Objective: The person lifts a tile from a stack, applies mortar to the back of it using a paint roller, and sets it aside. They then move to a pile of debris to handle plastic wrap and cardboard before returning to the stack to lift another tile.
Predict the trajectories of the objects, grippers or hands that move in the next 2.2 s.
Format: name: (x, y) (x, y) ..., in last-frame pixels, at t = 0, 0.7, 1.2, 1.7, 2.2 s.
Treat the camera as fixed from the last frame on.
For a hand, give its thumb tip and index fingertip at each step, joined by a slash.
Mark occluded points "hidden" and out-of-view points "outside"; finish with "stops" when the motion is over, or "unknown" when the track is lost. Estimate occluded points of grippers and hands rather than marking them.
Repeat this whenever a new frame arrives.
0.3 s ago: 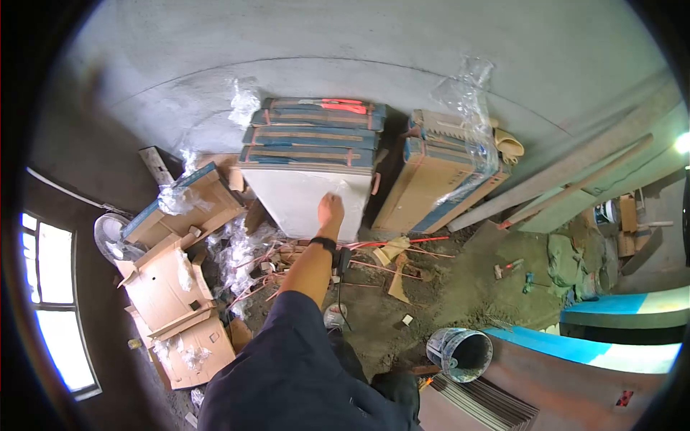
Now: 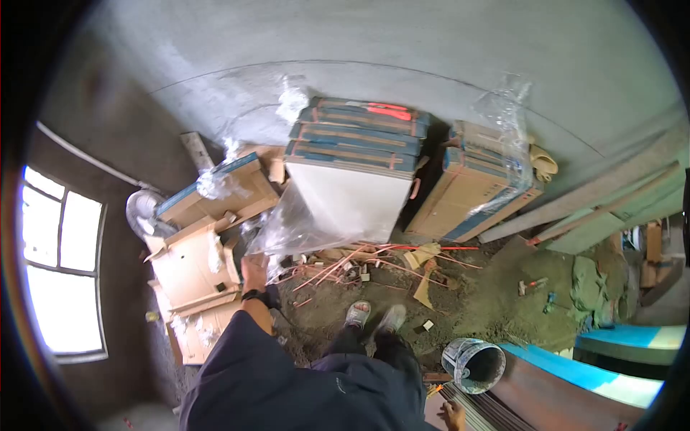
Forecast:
clear plastic wrap: (293, 227) (235, 269) (258, 244) (253, 212) (211, 192)
left hand: (250, 253)/(254, 252) (170, 270)/(166, 251) (216, 236)/(221, 226) (212, 242)/(217, 223) (200, 209)/(187, 203)
right hand: (444, 402)/(446, 400) (255, 289)/(252, 276) (244, 239)/(261, 214) (232, 197)/(229, 191) (285, 205)/(296, 183)

